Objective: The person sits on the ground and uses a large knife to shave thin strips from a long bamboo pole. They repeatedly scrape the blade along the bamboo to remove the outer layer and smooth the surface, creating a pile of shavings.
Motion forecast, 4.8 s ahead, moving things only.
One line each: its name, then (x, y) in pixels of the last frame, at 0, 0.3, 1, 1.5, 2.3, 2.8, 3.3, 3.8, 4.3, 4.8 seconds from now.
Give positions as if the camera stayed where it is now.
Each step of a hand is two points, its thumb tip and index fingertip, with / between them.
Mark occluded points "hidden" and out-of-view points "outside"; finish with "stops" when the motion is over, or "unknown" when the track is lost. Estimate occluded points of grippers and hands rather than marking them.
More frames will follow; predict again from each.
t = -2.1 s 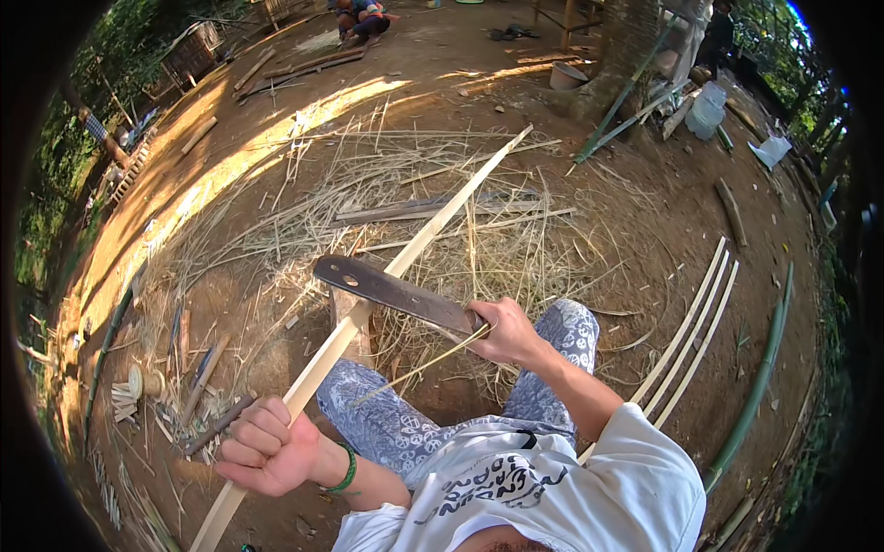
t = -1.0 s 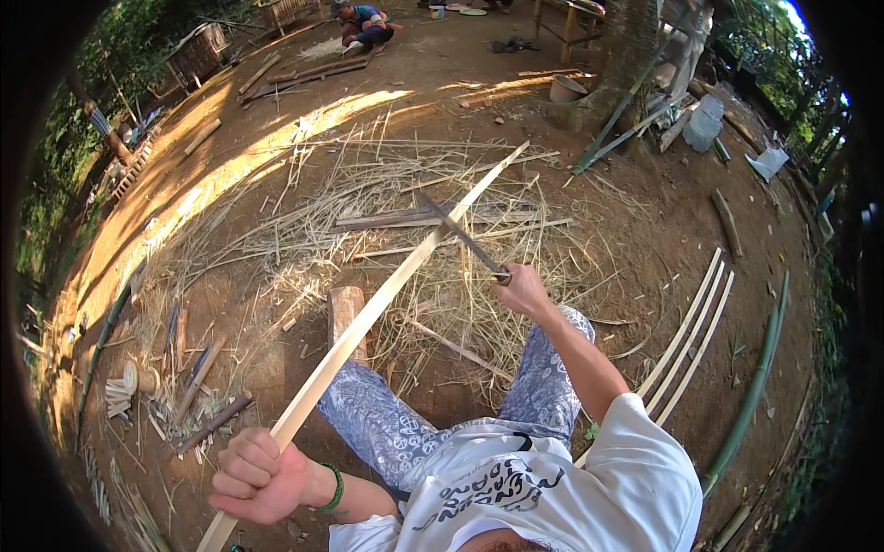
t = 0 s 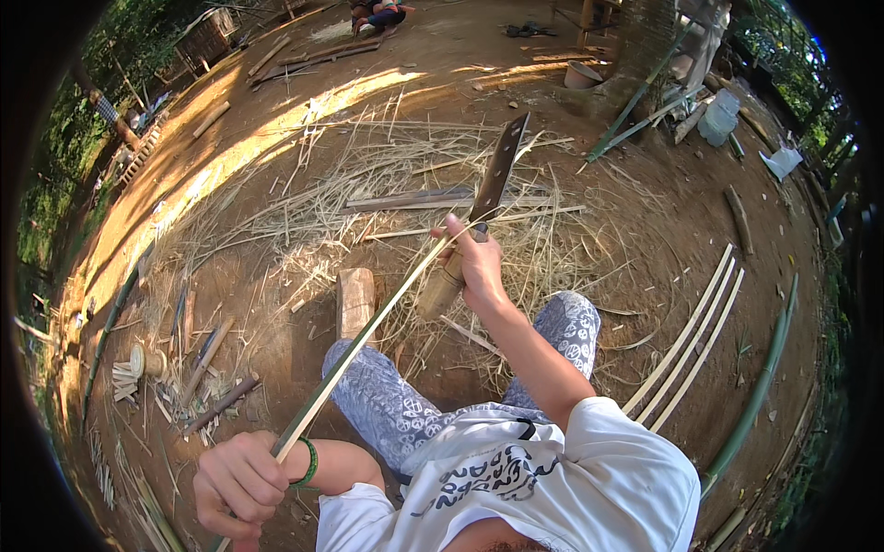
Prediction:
long split bamboo strip: (394, 301) (403, 263) (417, 226) (475, 220) (441, 258) (455, 262) (460, 252) (455, 245) (451, 243) (441, 236)
large knife with holes in the blade: (486, 200) (497, 195) (488, 177) (511, 201) (450, 325) (414, 404) (415, 399) (429, 366) (444, 336) (449, 297)
left hand: outside/(254, 523) (228, 551)/(224, 516) (392, 297)/(384, 274) (444, 299)/(444, 271) (410, 360)/(426, 370) (423, 369)/(429, 386) (426, 375)/(435, 376) (430, 377)/(438, 376) (436, 380)/(446, 394) (412, 385)/(422, 407)
right hand: (451, 217)/(448, 230) (439, 208)/(436, 208) (464, 209)/(473, 207) (470, 245)/(482, 239) (470, 395)/(486, 384) (473, 425)/(471, 406) (487, 407)/(489, 389) (491, 383)/(493, 374) (494, 357)/(496, 345) (492, 322)/(498, 316)

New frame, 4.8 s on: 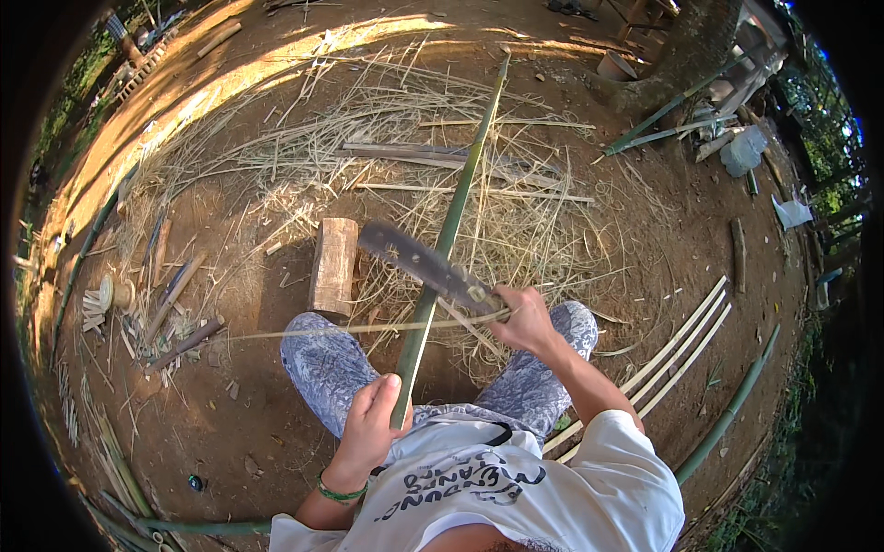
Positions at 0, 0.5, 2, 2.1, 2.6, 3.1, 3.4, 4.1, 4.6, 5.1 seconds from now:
long split bamboo strip: (454, 214) (449, 226) (448, 233) (449, 242) (446, 232) (443, 217) (453, 224) (449, 291) (457, 272) (460, 251)
large knife with holes in the blade: (445, 277) (476, 220) (394, 390) (411, 347) (410, 340) (445, 228) (479, 184) (400, 482) (410, 406) (407, 391)
left hand: (393, 380)/(400, 406) (381, 413)/(389, 440) (395, 380)/(413, 406) (393, 379)/(415, 413) (387, 387)/(409, 426) (380, 410)/(403, 446) (374, 417)/(408, 448) (415, 453)/(422, 426) (419, 469)/(429, 443) (409, 468)/(415, 406)
right hand: (486, 314)/(493, 308) (506, 238)/(506, 234) (463, 396)/(464, 379) (463, 382)/(468, 363) (468, 346)/(473, 337) (482, 263)/(484, 257) (499, 226)/(505, 223) (475, 475)/(473, 461) (485, 434)/(487, 418) (481, 392)/(489, 378)

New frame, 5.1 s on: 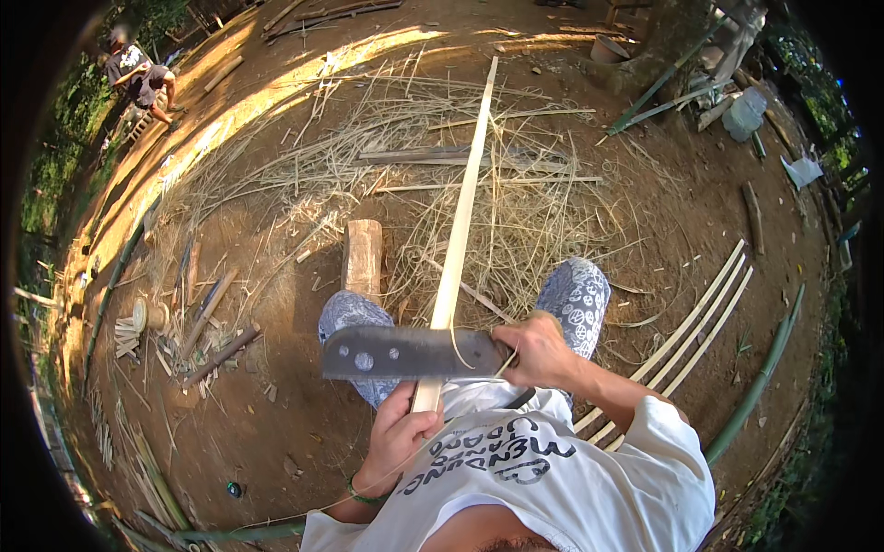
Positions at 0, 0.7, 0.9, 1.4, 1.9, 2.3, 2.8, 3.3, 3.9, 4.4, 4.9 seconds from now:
long split bamboo strip: (463, 211) (462, 200) (462, 213) (451, 237) (458, 236) (452, 234) (461, 231) (460, 210) (458, 209) (449, 203) (440, 215)
large knife with holes in the blade: (431, 353) (450, 274) (498, 201) (449, 328) (408, 426) (408, 408) (418, 356) (417, 354) (460, 239) (442, 250) (456, 209)
left hand: (433, 415)/(437, 361) (423, 415)/(426, 363) (420, 408)/(428, 368) (402, 361)/(423, 352) (416, 357)/(434, 337) (414, 352)/(438, 331) (418, 353)/(438, 340) (412, 360)/(433, 344) (400, 381)/(425, 365) (384, 395)/(411, 380) (365, 415)/(384, 406)
right hand: (501, 348)/(507, 335) (509, 283)/(510, 279) (517, 238)/(522, 240) (483, 373)/(489, 361) (472, 417)/(467, 400) (476, 403)/(469, 381) (488, 369)/(489, 353) (484, 348)/(486, 335) (499, 275)/(505, 271) (490, 262)/(490, 256) (493, 222)/(493, 217)

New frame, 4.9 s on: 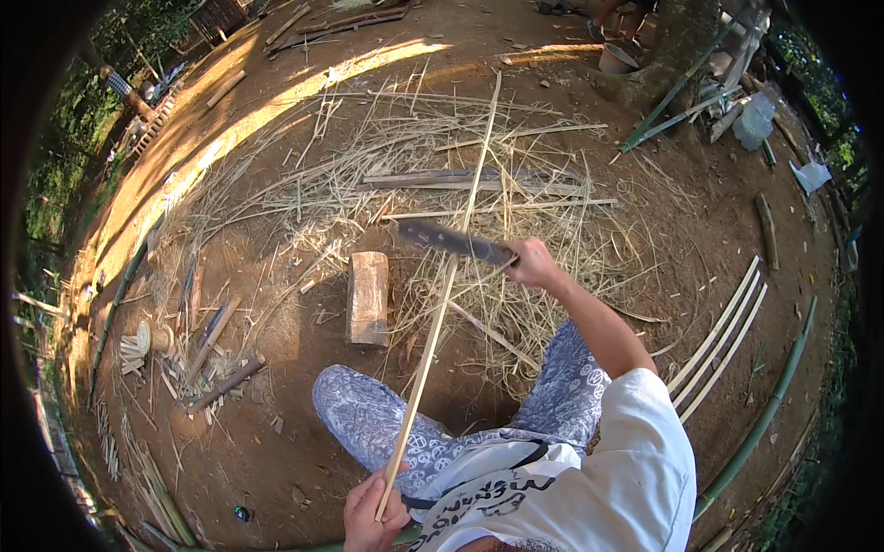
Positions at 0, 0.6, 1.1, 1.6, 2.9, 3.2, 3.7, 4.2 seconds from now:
long split bamboo strip: (453, 262) (454, 276) (433, 309) (405, 295) (352, 339) (389, 348) (377, 354) (376, 355)
large knife with holes in the blade: (470, 246) (485, 239) (471, 227) (452, 215) (421, 307) (478, 254) (463, 262) (469, 250)
left hand: (374, 474)/(394, 464) (380, 476)/(395, 459) (393, 421)/(352, 382) (363, 393)/(355, 368) outside/(278, 502) outside/(314, 528) outside/(312, 533) outside/(322, 531)
right hand: (509, 259)/(509, 254) (464, 275)/(465, 278) (448, 268)/(451, 269) (421, 266)/(427, 271) (473, 352)/(482, 333) (496, 296)/(499, 291) (507, 294)/(505, 292) (518, 281)/(518, 275)

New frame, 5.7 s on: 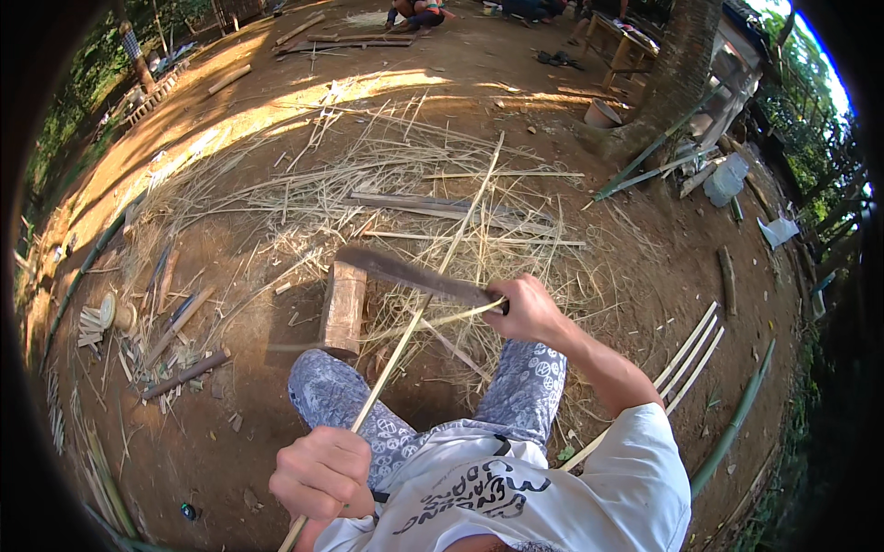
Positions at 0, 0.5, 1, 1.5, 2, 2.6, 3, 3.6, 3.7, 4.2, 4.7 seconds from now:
long split bamboo strip: (414, 320) (432, 301) (401, 287) (401, 304) (427, 290) (398, 305) (384, 299) (400, 318) (400, 325) (429, 335) (440, 333)
large knife with holes in the blade: (435, 284) (463, 239) (441, 251) (448, 278) (509, 225) (471, 223) (449, 234) (420, 292) (421, 296) (422, 354) (429, 353)
left hand: outside/(328, 496) (303, 551)/(324, 495) outside/(294, 486) outside/(293, 490) (271, 550)/(296, 483) (269, 551)/(310, 493) (321, 428)/(351, 408) (381, 336)/(381, 351) (386, 344)/(393, 362) (420, 371)/(425, 372) (431, 369)/(436, 368)
right hand: (494, 307)/(493, 300) (500, 278)/(502, 275) (484, 287)/(483, 277) (502, 291)/(501, 285) (520, 253)/(523, 252) (443, 236)/(443, 243) (419, 255)/(422, 258) (400, 325)/(405, 332) (411, 330)/(418, 338) (463, 374)/(468, 363) (471, 372)/(473, 359)

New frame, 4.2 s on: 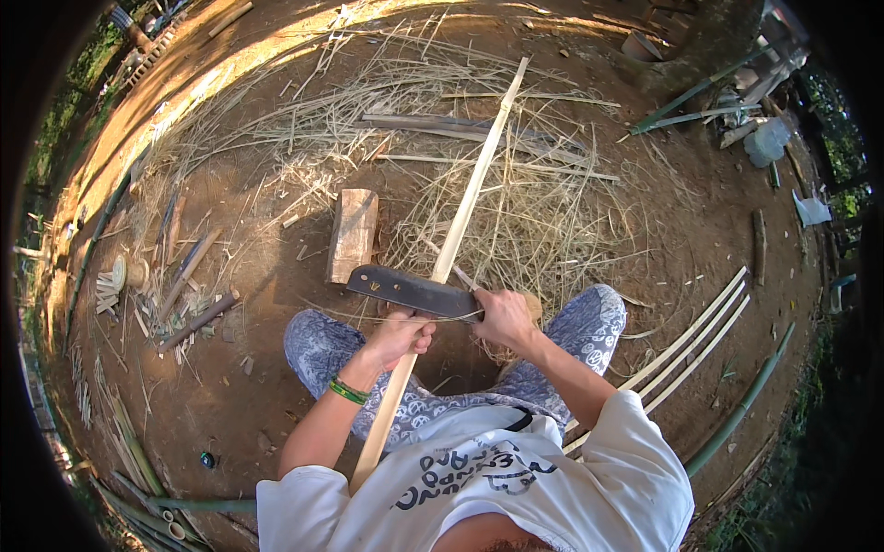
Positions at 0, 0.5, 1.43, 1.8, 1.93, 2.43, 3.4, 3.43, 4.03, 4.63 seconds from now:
long split bamboo strip: (439, 276) (451, 275) (457, 282) (455, 286) (456, 276) (447, 287) (449, 281) (447, 279) (438, 297) (440, 295)
large knife with holes in the blade: (431, 297) (439, 296) (469, 268) (491, 238) (452, 302) (464, 266) (524, 208) (522, 206) (462, 277) (446, 316)
left hand: (428, 317)/(433, 317) (439, 316)/(445, 314) (445, 342)/(452, 340) (438, 359)/(444, 358) (434, 359)/(442, 358) (422, 391)/(429, 391) (393, 440)/(400, 442) (392, 441)/(399, 443) (404, 419)/(403, 425) (403, 426)/(399, 427)
right hand: (476, 321)/(481, 308) (485, 318)/(488, 304) (506, 295)/(509, 286) (519, 277)/(521, 274) (506, 300)/(505, 292) (508, 277)/(509, 275) (542, 231)/(545, 228) (542, 230)/(543, 226) (502, 288)/(502, 281) (493, 302)/(494, 292)

